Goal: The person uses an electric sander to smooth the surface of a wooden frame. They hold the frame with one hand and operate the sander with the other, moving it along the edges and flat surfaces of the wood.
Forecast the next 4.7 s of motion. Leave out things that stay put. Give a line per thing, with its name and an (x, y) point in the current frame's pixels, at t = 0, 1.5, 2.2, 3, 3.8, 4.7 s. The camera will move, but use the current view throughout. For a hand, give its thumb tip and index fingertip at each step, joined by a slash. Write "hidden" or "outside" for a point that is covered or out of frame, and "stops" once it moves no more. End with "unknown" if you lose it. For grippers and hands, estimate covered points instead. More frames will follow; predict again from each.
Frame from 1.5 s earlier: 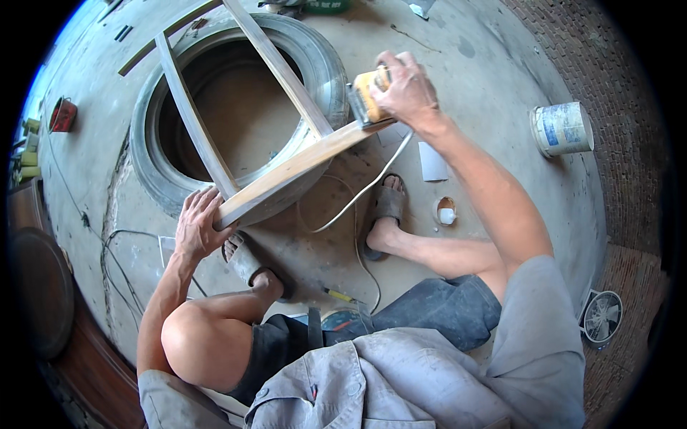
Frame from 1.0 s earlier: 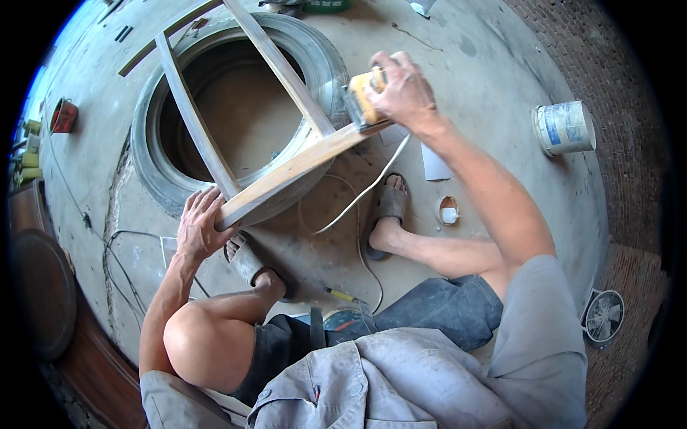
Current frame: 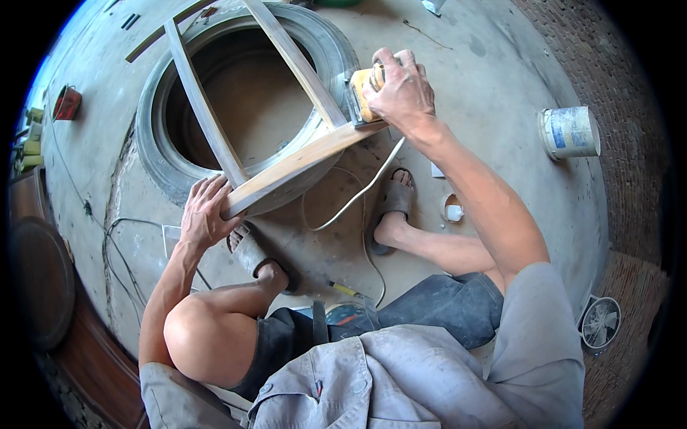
yellow electric sander: (365, 97) (275, 146) (323, 158) (308, 178) (388, 132) (422, 85)
left hand: (235, 217)/(230, 184) (235, 216)/(229, 186) (239, 216)/(232, 182) (241, 212)/(229, 177) (302, 186)/(315, 154) (220, 182)/(212, 173)
right hand: (363, 87)/(373, 61) (276, 144)/(276, 121) (341, 162)/(331, 142) (317, 183)/(301, 164) (398, 127)/(396, 106) (424, 70)/(437, 55)

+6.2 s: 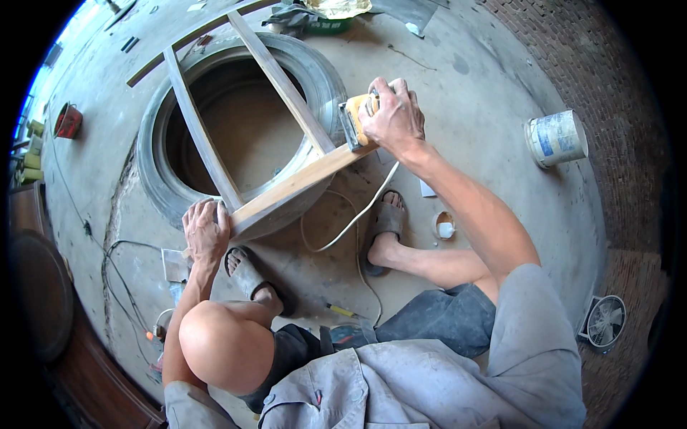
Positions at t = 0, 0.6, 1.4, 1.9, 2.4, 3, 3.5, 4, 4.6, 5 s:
yellow electric sander: (360, 120) (351, 155) (265, 227) (197, 270) (322, 188) (272, 197) (254, 220) (185, 268) (343, 157) (382, 118)
wooden frame: (196, 134) (197, 137) (202, 141) (202, 141) (189, 143) (173, 159) (131, 198) (131, 198) (168, 154) (181, 142)
left hand: (221, 207)/(216, 203) (221, 207)/(217, 204) (160, 257)/(166, 248) (230, 340)/(230, 335) (203, 252)/(186, 241) (230, 236)/(212, 226) (208, 270)/(199, 264) (226, 302)/(222, 296) (206, 226)/(203, 218) (204, 230)/(202, 222)
right hand: (366, 104)/(376, 86) (359, 150)/(367, 131) (273, 252)/(262, 240) (209, 303)/(190, 299) (337, 208)/(330, 193) (263, 187)/(254, 164) (267, 219)/(250, 208) (172, 265)/(162, 252) (344, 145)/(350, 118) (374, 98)/(376, 86)

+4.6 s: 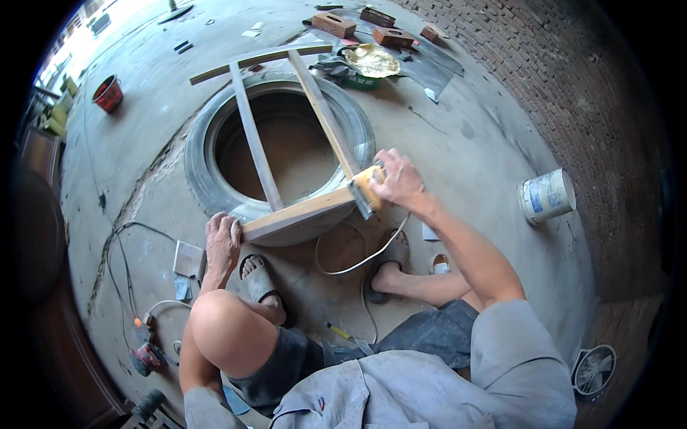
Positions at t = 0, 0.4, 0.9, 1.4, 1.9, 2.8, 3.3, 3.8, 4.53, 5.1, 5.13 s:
yellow electric sander: (368, 189) (398, 166) (397, 239) (413, 258) (406, 258) (415, 272) (416, 276) (545, 164) (529, 144) stops
wooden frame: (253, 139) (260, 137) (263, 127) (275, 118) (301, 96) (465, 192) (451, 204) (478, 202) (482, 186) stops
left hand: (235, 225)/(233, 218) (231, 229)/(229, 222) (255, 183)/(239, 192) (252, 168)/(250, 175) (240, 148)/(232, 146) (317, 216)/(323, 192) (289, 242)/(293, 218) (324, 245)/(304, 230) (326, 249)/(308, 236) stops
right hand: (370, 179)/(378, 159) (395, 148)/(396, 139) (395, 226)/(398, 205) (413, 272)/(416, 247) (401, 283)/(402, 260) (414, 279)/(420, 256) (415, 278)/(422, 256) (553, 150)/(559, 138) (535, 126)/(541, 119) stops

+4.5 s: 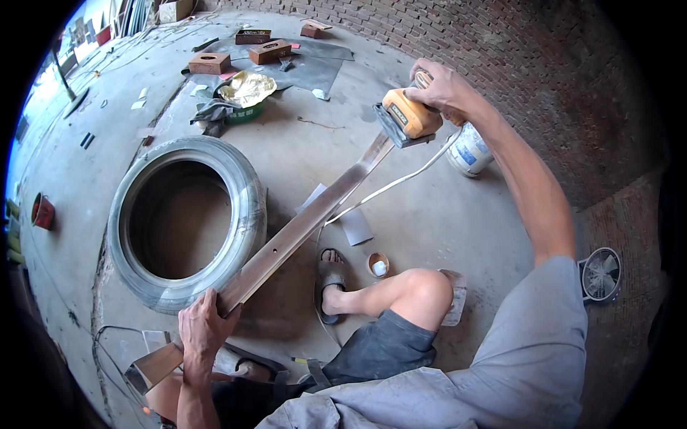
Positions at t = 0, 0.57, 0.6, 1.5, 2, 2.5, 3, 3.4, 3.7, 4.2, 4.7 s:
yellow electric sander: (409, 115) (414, 115) (409, 115) (419, 112) (401, 106) (426, 121) (418, 106) (275, 200) (137, 386) (130, 401) (121, 391)
wooden frame: (292, 236) (291, 238) (288, 238) (294, 238) (291, 235) (292, 237) (289, 232) (251, 267) (253, 279) (197, 341) (197, 341)
left hand: (236, 308)/(216, 303) (237, 308)/(215, 307) (236, 309)/(213, 308) (239, 308)/(218, 305) (236, 308)/(215, 304) (239, 305)/(216, 301) (242, 301)/(221, 298) (248, 289)/(225, 283) (233, 276)/(215, 261) (231, 264)/(216, 250) (230, 262)/(217, 251)
right hand: (407, 93)/(417, 79) (414, 91)/(422, 78) (408, 92)/(417, 80) (419, 89)/(427, 79) (388, 88)/(386, 70) (426, 99)/(433, 88) (418, 86)/(425, 73) (284, 172)/(268, 140) (128, 373)/(96, 354) (129, 388)/(101, 383) (123, 378)/(97, 377)

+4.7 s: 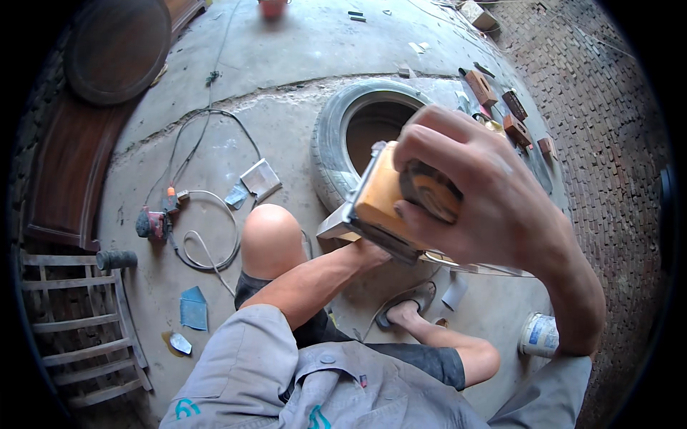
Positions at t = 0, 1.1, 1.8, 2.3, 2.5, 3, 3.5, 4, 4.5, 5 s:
yellow electric sander: (395, 201) (394, 199) (420, 216) (382, 174) (425, 187) (386, 212) (395, 162) (413, 201) (502, 255) (487, 258)
wooden frame: (335, 227) (337, 223) (354, 215) (446, 249) (455, 251) (339, 225) (460, 253) (446, 248) (442, 245) (440, 245)
left hand: (440, 228)/(439, 212) (440, 228)/(438, 216) (436, 233)/(433, 223) (420, 241)/(417, 234) (436, 231)/(433, 225) (440, 217)/(437, 213) (422, 235)/(418, 234) (445, 224)/(441, 209) (417, 250)/(407, 228) (405, 249)/(398, 227)
right hand: (417, 201)/(419, 169) (422, 205)/(424, 170) (453, 227)/(453, 198) (394, 156)/(390, 118) (454, 172)/(454, 141) (400, 257)/(387, 246) (386, 123)/(386, 107) (431, 189)/(428, 153) (515, 241)/(526, 230) (498, 248)/(512, 241)

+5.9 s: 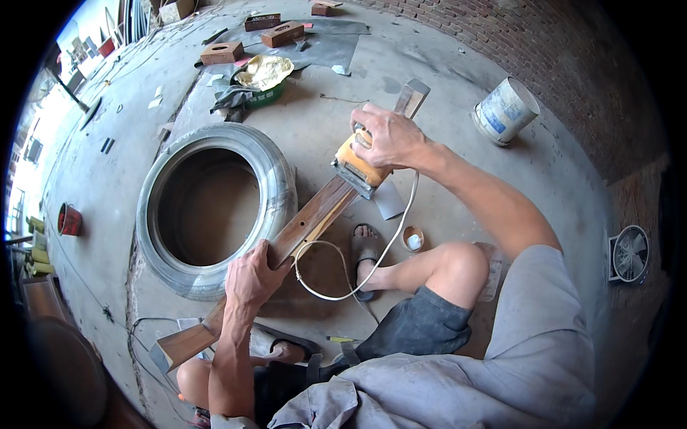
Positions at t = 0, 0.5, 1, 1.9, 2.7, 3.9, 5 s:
yellow electric sander: (362, 162) (377, 141) (377, 142) (379, 143) (346, 176) (342, 171) (357, 159)
right hand: (355, 148)/(356, 131) (373, 126)/(373, 113) (372, 124)/(374, 110) (375, 125)/(378, 109) (338, 149)/(340, 134) (332, 159)/(334, 136) (349, 141)/(352, 123)

